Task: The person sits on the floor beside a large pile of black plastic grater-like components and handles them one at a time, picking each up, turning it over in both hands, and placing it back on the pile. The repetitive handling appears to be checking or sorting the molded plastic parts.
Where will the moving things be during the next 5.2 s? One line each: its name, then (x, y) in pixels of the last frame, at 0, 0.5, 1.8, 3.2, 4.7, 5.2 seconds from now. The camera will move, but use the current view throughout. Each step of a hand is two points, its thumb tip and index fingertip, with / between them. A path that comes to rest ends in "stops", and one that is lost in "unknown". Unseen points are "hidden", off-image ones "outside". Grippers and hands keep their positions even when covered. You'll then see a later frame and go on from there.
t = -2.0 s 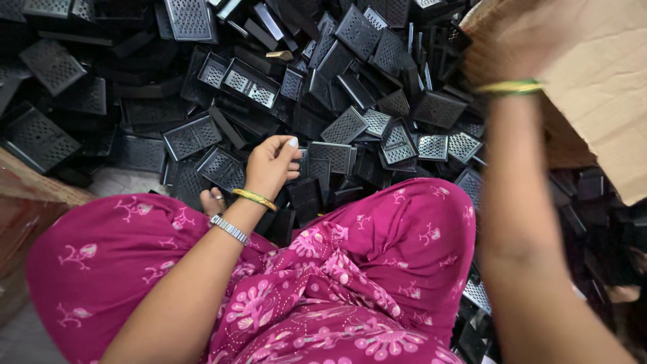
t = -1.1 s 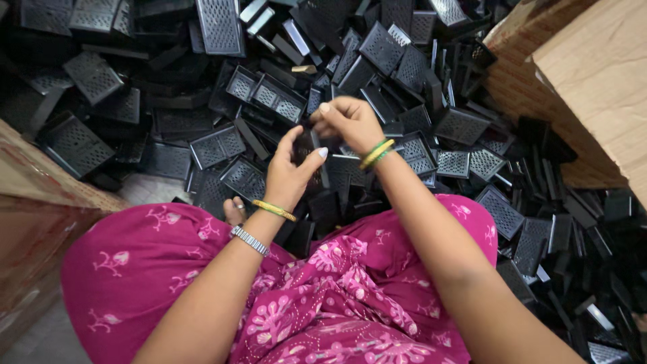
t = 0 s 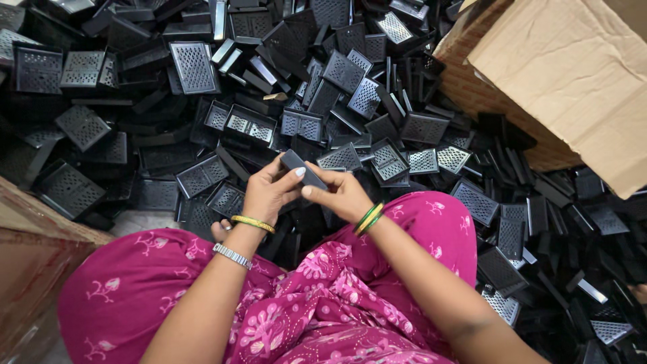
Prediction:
black plastic grater plate: (339, 159) (339, 159) (339, 159) (274, 169) (290, 182) hidden
black plastic grater tray: (302, 125) (302, 125) (302, 125) (316, 128) (300, 178) hidden
left hand: (297, 172)/(295, 155) (297, 169)/(290, 149) (288, 170)/(287, 166) (271, 160)/(260, 147) (285, 175)/(283, 159) (280, 169)/(281, 161)
right hand: (310, 187)/(303, 166) (316, 178)/(308, 164) (454, 75)/(457, 69) (316, 146)/(323, 138) (305, 194)/(298, 169) (463, 96)/(471, 77)

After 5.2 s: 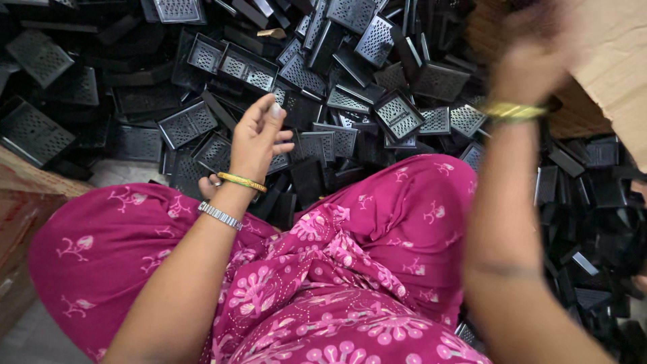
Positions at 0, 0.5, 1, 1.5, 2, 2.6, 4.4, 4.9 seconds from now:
black plastic grater plate: (353, 66) (353, 66) (350, 69) (263, 112) (268, 117) (278, 123) hidden hidden
black plastic grater tray: hidden hidden hidden hidden (306, 91) (292, 116) hidden hidden
left hand: (275, 110)/(277, 100) (277, 116)/(280, 112) (288, 127)/(286, 120) (274, 115)/(258, 92) (259, 101)/(253, 87) (276, 118)/(266, 95) (289, 122)/(287, 103) (283, 117)/(286, 113)
right hand: (517, 22)/outside (453, 30)/(460, 24) (367, 91)/(367, 79) (285, 120)/(283, 84) (306, 91)/(318, 83) (300, 134)/(292, 109) (448, 36)/(453, 8) (521, 10)/(527, 3)

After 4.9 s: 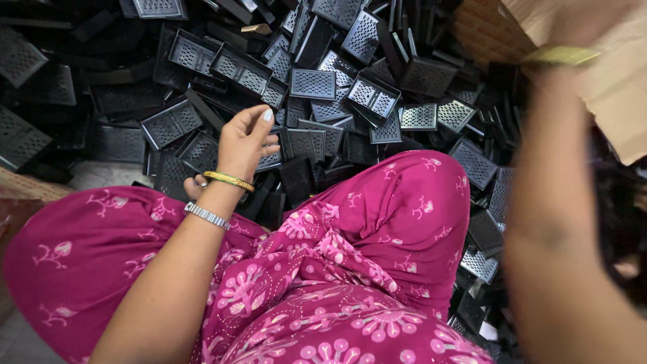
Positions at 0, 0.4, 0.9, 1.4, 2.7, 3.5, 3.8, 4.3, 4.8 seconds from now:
black plastic grater plate: (373, 97) (348, 89) (307, 115) hidden (272, 122) (287, 129) (288, 126) (270, 117) (270, 122)
black plastic grater tray: hidden hidden hidden (351, 87) (280, 118) (291, 127) (292, 125) (276, 113) (278, 117)
left hand: (268, 115)/(271, 111) (275, 123)/(276, 116) (285, 132)/(289, 133) (278, 126)/(279, 123) (272, 119)/(265, 96) (263, 116)/(269, 107) (264, 115)/(267, 108) (270, 117)/(260, 92) (265, 113)/(258, 93)
right hand: (504, 4)/outside (357, 110)/(361, 101) (316, 134)/(324, 89) (349, 112)/(368, 75) (289, 131)/(282, 109) (300, 124)/(287, 108) (304, 128)/(294, 110) (282, 135)/(286, 104) (294, 123)/(282, 109)

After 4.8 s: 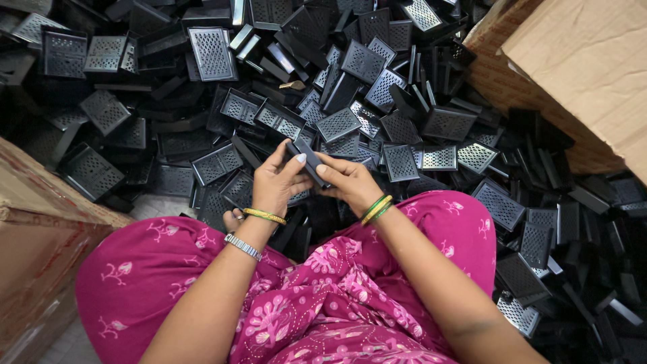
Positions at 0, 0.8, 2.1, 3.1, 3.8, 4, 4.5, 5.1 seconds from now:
black plastic grater plate: (339, 125) (339, 125) (339, 125) (291, 163) (286, 169) (290, 172) (301, 181) (289, 162)
black plastic grater tray: hidden hidden hidden (372, 106) (354, 72) stops
black plastic grater tray: hidden hidden hidden hidden (358, 161) (356, 155) (325, 182) (303, 158)
left hand: (300, 157)/(295, 140) (303, 159)/(300, 142) (293, 158)/(296, 155) (282, 150)/(286, 135) (261, 151)/(271, 137) (270, 153)/(284, 143) (288, 159)/(312, 158) (288, 154)/(288, 140)
right hand: (325, 166)/(315, 154) (314, 183)/(315, 154) (477, 70)/(475, 76) (365, 127)/(386, 103) (372, 157)/(374, 154) (349, 156)/(350, 149) (339, 156)/(341, 141) (311, 179)/(309, 159)

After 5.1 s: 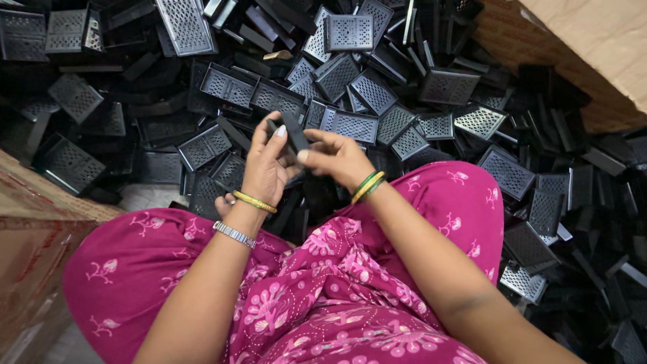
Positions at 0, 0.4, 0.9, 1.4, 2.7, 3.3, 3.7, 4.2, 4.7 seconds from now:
black plastic grater plate: (281, 140) (288, 143) (292, 142) (305, 145) hidden hidden hidden hidden hidden
black plastic grater tray: (349, 32) (349, 32) (349, 32) (349, 32) (349, 32) (349, 32) (342, 29) (310, 97) (297, 132)
black plastic grater tray: (295, 134) (295, 137) (298, 138) (309, 143) hidden hidden hidden hidden hidden
black plastic grater plate: (349, 126) (349, 126) (349, 126) (349, 126) (349, 126) (278, 128) (272, 139) (280, 132) (285, 138)
left hand: (278, 131)/(277, 115) (284, 133)/(274, 115) (291, 138)/(275, 119) (278, 134)/(287, 124) (289, 135)/(294, 133) (284, 128)/(293, 133) (242, 120)/(261, 107) (274, 125)/(264, 106) (289, 137)/(274, 113)
right hand: (305, 156)/(302, 135) (309, 147)/(302, 129) (302, 159)/(297, 135) (325, 146)/(313, 131) (431, 22)/(432, 26) (294, 147)/(298, 144) (357, 53)/outside (314, 124)/(314, 95) (302, 157)/(294, 131)

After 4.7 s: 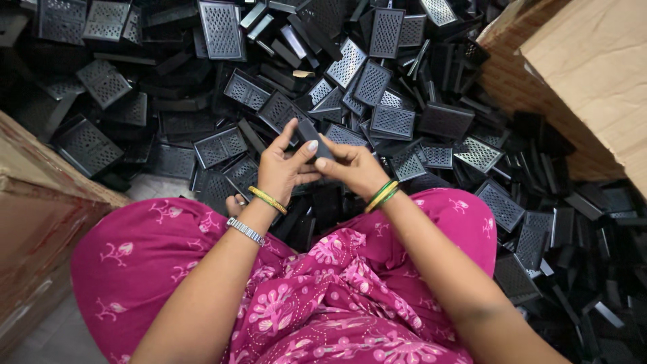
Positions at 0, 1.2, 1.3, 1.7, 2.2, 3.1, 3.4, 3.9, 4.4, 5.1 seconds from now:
black plastic grater plate: (282, 113) (282, 113) (282, 113) (291, 117) (302, 156) (279, 148) (289, 142) hidden hidden hidden
black plastic grater tray: hidden hidden hidden hidden hidden (296, 146) (330, 100) (311, 111) (318, 119) (278, 109)
left hand: (312, 145)/(298, 121) (281, 132)/(280, 127) (281, 133)/(280, 127) (272, 133)/(270, 126) (290, 144)/(290, 134) (289, 134)/(285, 129) (293, 140)/(288, 132) (294, 141)/(289, 133) (293, 145)/(271, 132) (292, 148)/(271, 134)

